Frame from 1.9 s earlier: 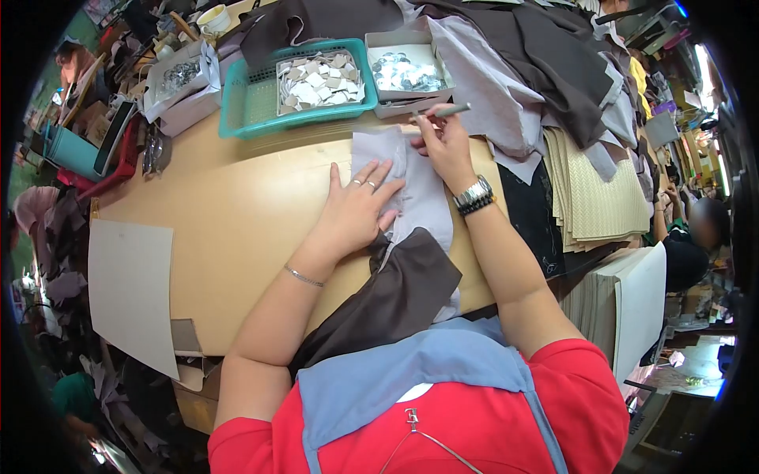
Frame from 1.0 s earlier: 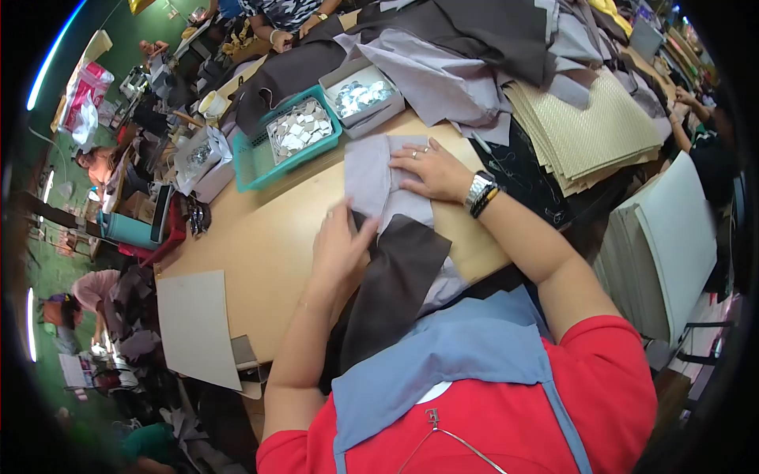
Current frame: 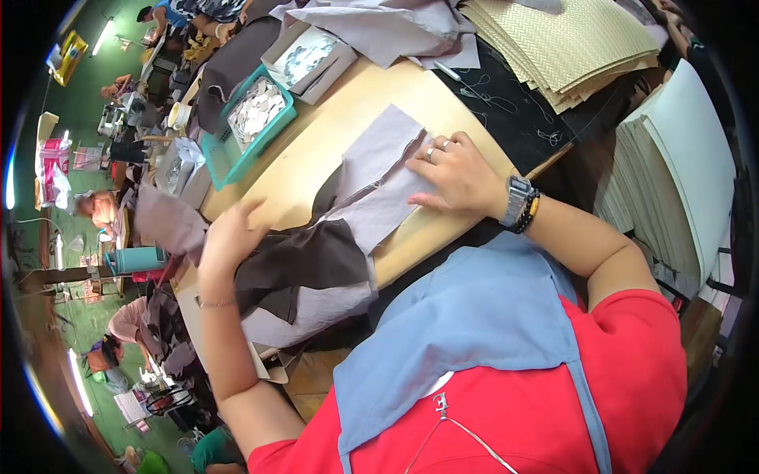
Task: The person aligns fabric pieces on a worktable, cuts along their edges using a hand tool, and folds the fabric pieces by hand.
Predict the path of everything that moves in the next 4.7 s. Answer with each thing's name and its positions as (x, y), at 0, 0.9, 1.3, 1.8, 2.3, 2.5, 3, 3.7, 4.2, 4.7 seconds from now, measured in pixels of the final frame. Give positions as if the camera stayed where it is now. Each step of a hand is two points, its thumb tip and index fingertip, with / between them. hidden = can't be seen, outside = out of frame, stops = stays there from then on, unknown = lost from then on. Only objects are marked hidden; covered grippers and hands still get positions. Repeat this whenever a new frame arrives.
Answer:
lilac and dark brown sewn fabric piece: (320, 243) (293, 248) (302, 243) (309, 240) (313, 237) (314, 238) (314, 243) (303, 251) (289, 259) (305, 254)
left hand: (266, 224)/(260, 204) (392, 158)/(392, 154) (392, 159)/(397, 153) (401, 162)/(400, 150) (413, 155)/(412, 143) (408, 159)/(406, 152) (397, 180)/(390, 168) (379, 194)/(368, 185) (365, 214)/(350, 205) (392, 212)/(369, 187)
right hand: (414, 200)/(419, 167) (419, 184)/(410, 153) (418, 168)/(419, 138) (441, 146)/(441, 119) (437, 149)/(430, 134) (437, 147)/(431, 133) (429, 158)/(415, 147) (421, 169)/(403, 153) (418, 176)/(394, 162) (406, 187)/(389, 170)

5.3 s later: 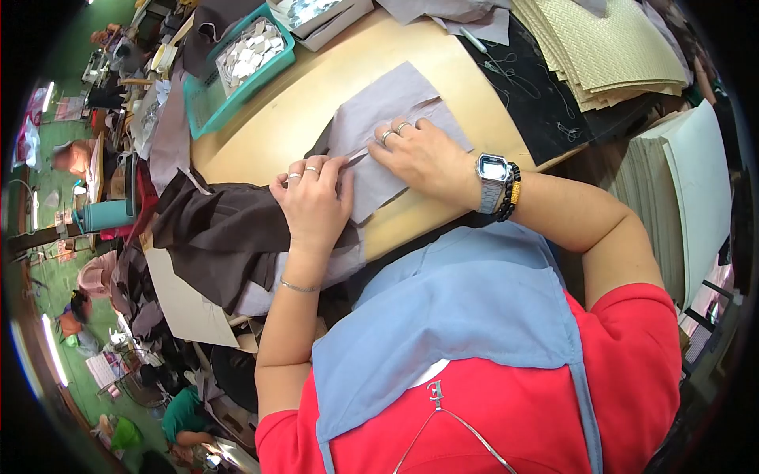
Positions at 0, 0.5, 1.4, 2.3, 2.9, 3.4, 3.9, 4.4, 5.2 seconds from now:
lilac and dark brown sewn fabric piece: (275, 223) (271, 226) (264, 226) (264, 230) (280, 212) (283, 210) (285, 210) (280, 219) (279, 224)
left hand: (351, 172)/(341, 164) (343, 174)/(339, 171) (335, 197)/(333, 185) (334, 202)/(331, 188) (371, 198)/(349, 164) (373, 201)/(348, 164) (373, 200)/(347, 163) (376, 196)/(358, 172) (378, 196)/(350, 167)
right hand: (396, 161)/(374, 144) (389, 166)/(364, 149) (370, 177)/(339, 165) (370, 180)/(335, 166) (386, 186)/(375, 144) (410, 163)/(419, 102) (374, 211)/(362, 155) (429, 146)/(429, 96) (433, 132)/(436, 85)

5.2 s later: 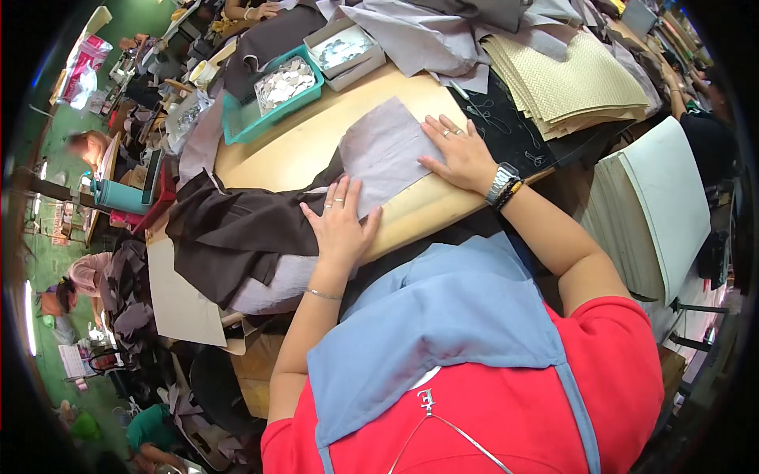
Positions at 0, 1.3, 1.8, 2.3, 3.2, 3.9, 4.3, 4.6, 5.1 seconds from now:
lilac and dark brown sewn fabric piece: (291, 222) (325, 233) (334, 236) (346, 247) (314, 231) hidden (682, 141) stops
left hand: (376, 208)/(356, 183) (336, 178)/(350, 191) (335, 178)/(351, 185) (352, 183)/(355, 177) (367, 180)/(360, 148) (359, 177)/(362, 168) (366, 180)/(370, 173) stops
right hand: (424, 158)/(427, 123) (410, 132)/(409, 138) (416, 128)/(405, 132) (376, 185)/(371, 173) (385, 219)/(380, 179) unknown

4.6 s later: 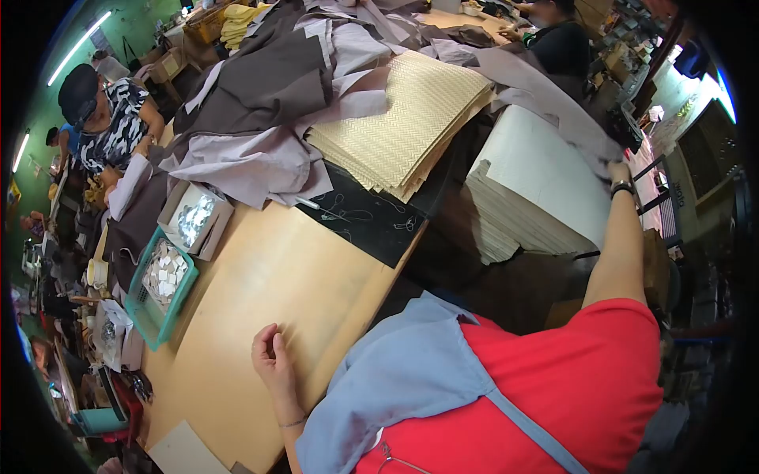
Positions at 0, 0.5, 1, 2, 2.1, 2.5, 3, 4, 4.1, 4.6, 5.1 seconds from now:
grey-handled pointed hand tool: (307, 203) (307, 203) (307, 203) (307, 203) (307, 203) (307, 203) (307, 203) (344, 202) (347, 200) (309, 203) hidden
lilac and dark brown sewn fabric piece: (540, 92) (534, 85) (522, 73) (471, 83) stops
lilac and dark brown zippered fabric piece: (261, 85) (261, 85) (261, 85) (261, 85) (261, 85) (245, 84) (227, 304) (205, 345) stops
lilac and dark brown sewn fabric piece: (249, 162) (249, 162) (249, 162) (249, 162) (249, 162) (246, 152) (267, 279) (266, 314) (267, 309) stops
heap of lilac and brown fabric pieces: hidden hidden hidden hidden hidden hidden (249, 132) (249, 132) (249, 132) (249, 124) (250, 105)
left hand: (277, 336)/(276, 327) (279, 335)/(278, 327) (279, 334)/(278, 326) (286, 333)/(283, 328) (286, 333)/(283, 329) (285, 333)/(282, 328) (218, 360)/(234, 335) (151, 412)/(156, 404) (146, 430)/(148, 427) (283, 343)/(229, 330) (262, 338)/(233, 329)
right hand: (604, 157)/(605, 163) (597, 164)/(598, 164) (578, 75)/(575, 67) (514, 32)/(514, 27) (427, 38)/(428, 30) (279, 78)/(279, 68) (328, 380)/(317, 370) (327, 211)/(328, 210) (325, 208)/(322, 207) (291, 212)/(284, 192) (266, 153)/(262, 147)

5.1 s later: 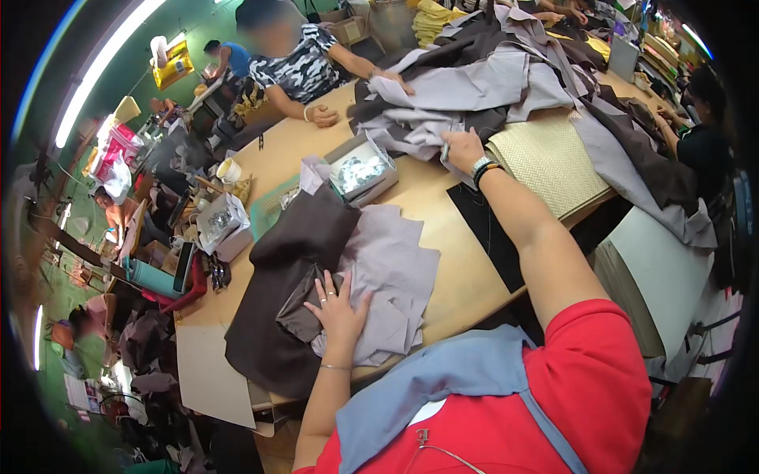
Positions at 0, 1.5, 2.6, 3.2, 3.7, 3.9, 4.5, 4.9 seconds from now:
grey-handled pointed hand tool: hidden (496, 252) (507, 240) (499, 227) (442, 195) (443, 194) (550, 204) (484, 219)
lilac and dark brown zippered fabric piece: (308, 278) (209, 307) (351, 263) (375, 269) (400, 282) (397, 286) (422, 281) (395, 293)
lilac and dark brown sewn fabric piece: (389, 273) (232, 354) (252, 318) stops
heap of lilac and brown fabric pieces: (445, 101) (458, 143) stops
left hand: (369, 295)/(347, 275) (232, 354)/(228, 337) (409, 350)/(408, 336) (392, 354)/(387, 337) (352, 306)/(348, 286) (400, 362)/(407, 339) (391, 336)/(369, 294) (362, 396)/(353, 350)
right hand: (445, 147)/(443, 141) (479, 247)/(478, 239) (485, 234)/(484, 223) (482, 220)/(478, 212) (424, 200)/(427, 164) (431, 198)/(425, 186) (528, 191)/(526, 182) (474, 220)/(467, 193)

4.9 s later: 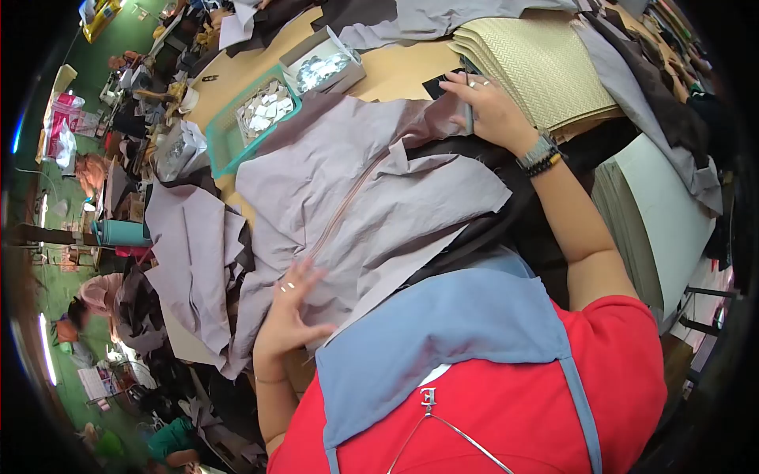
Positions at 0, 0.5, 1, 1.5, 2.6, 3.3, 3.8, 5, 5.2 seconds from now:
grey-handled pointed hand tool: (468, 115) (495, 73) (569, 99) (477, 118) (478, 143) (468, 125) (469, 128) (480, 124) (467, 127)
lilac and dark brown zippered fabric piece: (362, 201) (354, 215) (314, 266) (335, 245) (331, 255) (332, 247) (316, 212) (326, 209) (322, 219)
left hand: (334, 326)/(320, 272) (316, 311)/(316, 297) (119, 331)/(124, 314) (97, 254)/(100, 222) outside (321, 290)/(316, 282) (197, 199)/(196, 194) (415, 182)/(389, 143) (424, 206)/(386, 150)
right hand: (457, 116)/(446, 84) (478, 69)/(475, 61) (508, 97)/(496, 85) (457, 115)/(458, 101) (460, 143)/(467, 126) (454, 127)/(451, 104) (457, 123)/(452, 109) (468, 120)/(468, 115) (457, 127)/(457, 118)

